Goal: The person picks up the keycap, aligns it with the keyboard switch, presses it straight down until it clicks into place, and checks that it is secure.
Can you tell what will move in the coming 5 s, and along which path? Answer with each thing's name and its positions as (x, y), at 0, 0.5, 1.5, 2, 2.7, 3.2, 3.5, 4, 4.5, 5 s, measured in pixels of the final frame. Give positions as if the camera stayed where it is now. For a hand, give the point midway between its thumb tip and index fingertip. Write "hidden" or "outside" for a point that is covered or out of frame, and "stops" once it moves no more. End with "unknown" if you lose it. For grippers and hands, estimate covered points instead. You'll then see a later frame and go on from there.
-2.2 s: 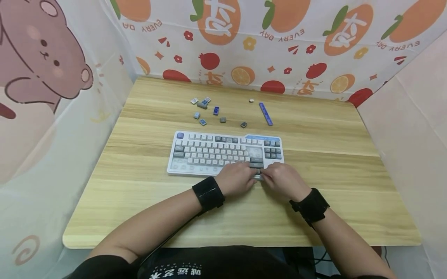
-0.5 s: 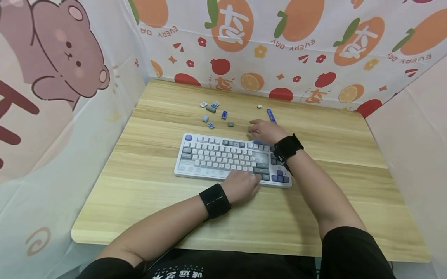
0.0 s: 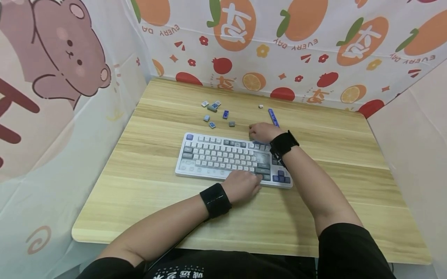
small gray keycap: hidden (256, 129) (255, 138) (247, 150) (253, 159) (257, 164) (254, 173) stops
left hand: (248, 186) (248, 187) (236, 157) (236, 149) (234, 152) (234, 155) (235, 159) (237, 165) (238, 170) (238, 171)
right hand: (238, 135) (240, 134) (241, 136) (233, 151) (232, 153) (243, 163) (241, 174) stops

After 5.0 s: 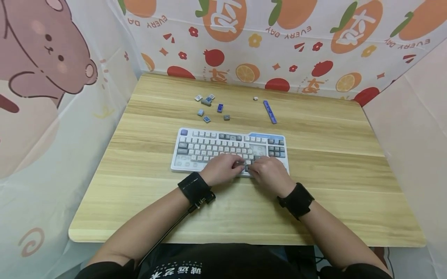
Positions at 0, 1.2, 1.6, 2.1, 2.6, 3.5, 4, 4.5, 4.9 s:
long blue spacebar keycap: (270, 112) (270, 112) (268, 112) (273, 122) (256, 128) (224, 156) (220, 165) stops
left hand: (233, 166) (229, 180) (228, 184) (225, 166) (216, 138) (199, 155) (196, 164) stops
right hand: (238, 171) (255, 128) (257, 127) (271, 131) (259, 135) (222, 158) (218, 167) stops

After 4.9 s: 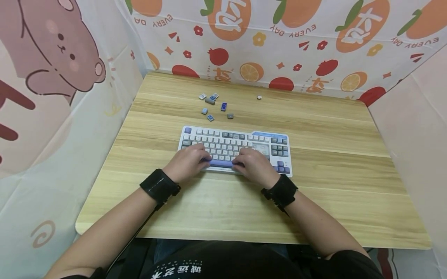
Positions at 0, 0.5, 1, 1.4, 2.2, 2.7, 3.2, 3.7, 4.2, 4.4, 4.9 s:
right hand: (220, 167) (221, 167) (221, 167) (221, 166) (224, 167) (228, 166) (227, 169) (224, 169) (226, 166) (227, 167) (223, 134)

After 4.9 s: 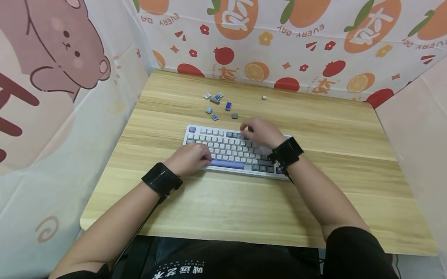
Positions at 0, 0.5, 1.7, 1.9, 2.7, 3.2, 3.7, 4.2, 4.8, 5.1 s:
small gray keycap: (235, 115) (235, 115) (250, 142) (249, 147) (237, 152) (243, 155) (245, 157) (250, 165) stops
left hand: (199, 164) (197, 163) (212, 163) (219, 163) (229, 160) (233, 159) stops
right hand: (228, 134) (221, 120) (236, 144) (235, 148) (227, 156) (231, 158) (234, 158) (239, 166) stops

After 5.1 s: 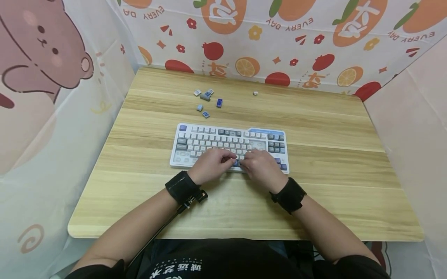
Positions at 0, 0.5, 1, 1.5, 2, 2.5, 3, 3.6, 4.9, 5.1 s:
wide gray keycap: (205, 98) (205, 98) (205, 98) (205, 98) (205, 98) hidden hidden (212, 97) (217, 100) (217, 101)
left hand: (224, 160) (223, 158) (214, 147) (193, 106) (192, 95) (196, 98) (195, 98) (198, 97) (206, 100) (205, 100)

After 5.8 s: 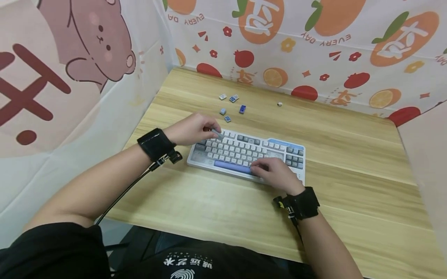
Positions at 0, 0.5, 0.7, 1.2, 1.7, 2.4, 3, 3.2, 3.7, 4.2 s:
wide gray keycap: (217, 135) (212, 146) (209, 146) (200, 153) (200, 154) (200, 155) (201, 154) (201, 152) (199, 154) hidden
left hand: (207, 136) (197, 143) (194, 143) (185, 153) (186, 155) stops
right hand: (237, 170) (202, 149) (198, 149) (189, 154) (191, 155) (191, 155) (192, 157) (193, 157) (197, 153) (225, 120)

